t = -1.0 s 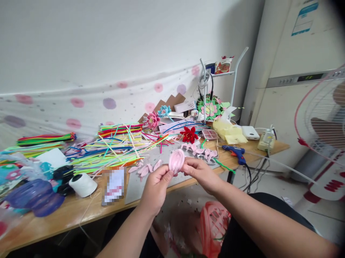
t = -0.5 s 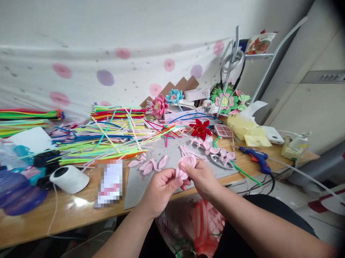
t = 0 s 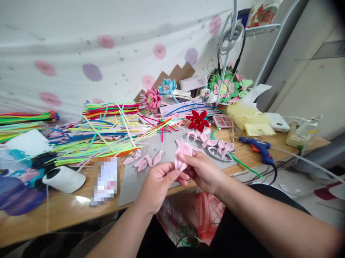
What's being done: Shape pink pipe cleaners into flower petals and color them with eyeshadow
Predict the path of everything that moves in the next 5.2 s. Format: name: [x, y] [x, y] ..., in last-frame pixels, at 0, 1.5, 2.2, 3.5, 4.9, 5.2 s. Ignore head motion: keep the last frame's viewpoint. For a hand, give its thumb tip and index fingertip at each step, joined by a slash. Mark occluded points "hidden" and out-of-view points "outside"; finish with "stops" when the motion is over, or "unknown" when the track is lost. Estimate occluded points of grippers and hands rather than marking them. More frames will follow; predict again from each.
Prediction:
pink pipe cleaner petal: [182, 158] [185, 146] [185, 149] [182, 145] [180, 144] [174, 143]
left hand: [181, 171]/[186, 174] [186, 152]/[189, 157] [186, 151]/[186, 158] [183, 148]/[185, 153] [182, 148]/[181, 152] [178, 146]/[178, 150]
right hand: [180, 154]/[184, 166] [188, 149]/[186, 149] [189, 148]/[187, 151] [186, 145]/[184, 145] [185, 148]/[181, 150] [181, 150]/[173, 148]

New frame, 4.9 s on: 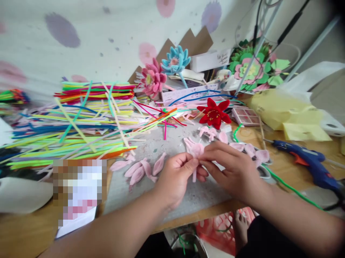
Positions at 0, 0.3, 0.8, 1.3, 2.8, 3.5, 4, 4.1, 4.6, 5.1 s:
pink pipe cleaner petal: [196, 153] [188, 150] [201, 148] [205, 152] [213, 156] [208, 155] [208, 155] [205, 153] stops
left hand: [200, 159]/[199, 167] [193, 156]/[194, 163] [197, 160]/[199, 170] [199, 162]/[202, 172] [208, 166]/[208, 175] [201, 164]/[204, 173] [203, 165]/[204, 169] [201, 161]/[202, 168] [200, 160]/[201, 169] [207, 163]/[208, 170]
right hand: [206, 161]/[199, 163] [200, 165]/[187, 162] [198, 155]/[196, 161] [207, 148]/[194, 156] [204, 167]/[205, 164] [206, 156]/[203, 162] [205, 149]/[191, 155] [212, 151]/[196, 145] [206, 154]/[206, 160] [207, 141]/[199, 146]

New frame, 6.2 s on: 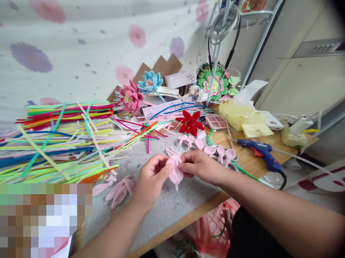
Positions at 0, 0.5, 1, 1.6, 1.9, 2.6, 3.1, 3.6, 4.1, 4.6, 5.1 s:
pink pipe cleaner petal: [175, 171] [172, 176] [165, 169] [168, 162] [172, 172] [169, 173] [172, 184] [168, 176] [168, 171] [170, 169] [170, 175]
left hand: [173, 164]/[172, 164] [173, 166]/[173, 167] [164, 159]/[162, 167] [164, 159]/[164, 164] [183, 178]/[184, 172] [176, 172]/[178, 177] [179, 170]/[184, 183] [173, 163]/[177, 173] [171, 160]/[171, 168] [178, 171]/[173, 177] [181, 176]/[174, 178]
right hand: [177, 169]/[183, 173] [177, 173]/[180, 179] [166, 176]/[174, 182] [183, 165]/[184, 168] [186, 168]/[184, 170] [179, 163]/[181, 166] [179, 166]/[182, 168] [194, 161]/[196, 166] [193, 161]/[191, 163] [171, 165]/[179, 172] [187, 160]/[183, 162]

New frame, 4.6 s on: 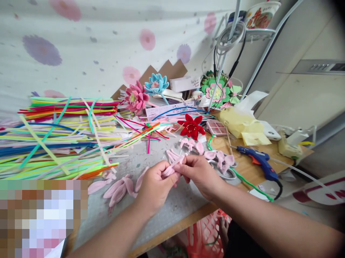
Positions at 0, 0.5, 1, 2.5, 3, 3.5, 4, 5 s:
pink pipe cleaner petal: [172, 170] [172, 176] [172, 169] [183, 173] [177, 178] [171, 178] [166, 174] [165, 167]
left hand: [180, 172]/[174, 178] [184, 177]/[176, 178] [186, 175]/[179, 169] [173, 184]/[170, 194] [175, 169]/[176, 173] [168, 163]/[169, 170] [163, 160]/[164, 165] [163, 155]/[173, 157]
right hand: [174, 166]/[180, 173] [191, 162]/[186, 163] [175, 165]/[178, 170] [192, 160]/[185, 143] [172, 178]/[180, 193] [166, 180]/[168, 196] [159, 179]/[161, 191] [158, 173]/[167, 189]

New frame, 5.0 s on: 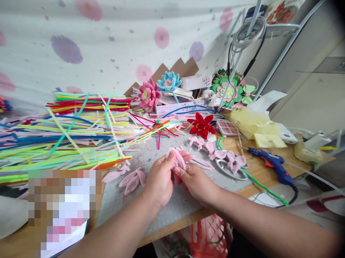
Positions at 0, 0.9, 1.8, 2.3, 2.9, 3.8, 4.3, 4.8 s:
pink pipe cleaner petal: [177, 161] [186, 167] [186, 167] [187, 163] [193, 159] [191, 160] stops
left hand: [177, 150]/[185, 153] [196, 164]/[197, 169] [193, 162]/[191, 171] [197, 169]/[193, 175] [189, 164]/[191, 164] [192, 167]/[192, 170] [192, 164]/[189, 164] [191, 164]/[189, 163]
right hand: [171, 166]/[179, 182] [186, 158]/[185, 159] [189, 150]/[186, 157] [192, 153]/[190, 159] [196, 144]/[198, 151] [193, 148]/[194, 154] [190, 151]/[187, 151] [191, 153]/[187, 151]

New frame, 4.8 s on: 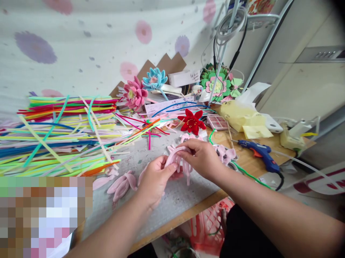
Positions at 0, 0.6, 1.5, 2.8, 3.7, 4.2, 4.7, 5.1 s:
pink pipe cleaner petal: [177, 158] [177, 159] [174, 158] [174, 158] [178, 165] [180, 164] [186, 161] [179, 176]
left hand: [180, 163]/[179, 162] [179, 162]/[179, 164] [182, 165]/[183, 168] [182, 165]/[182, 170] [187, 170]/[187, 182] [188, 173]/[192, 176] [176, 166]/[180, 168] [176, 162]/[175, 165]
right hand: [179, 152]/[175, 150] [178, 152]/[175, 150] [174, 154]/[176, 156] [177, 155]/[181, 159] [178, 149]/[165, 155] [176, 142]/[169, 153] [180, 144]/[177, 151] [170, 174]/[164, 151]

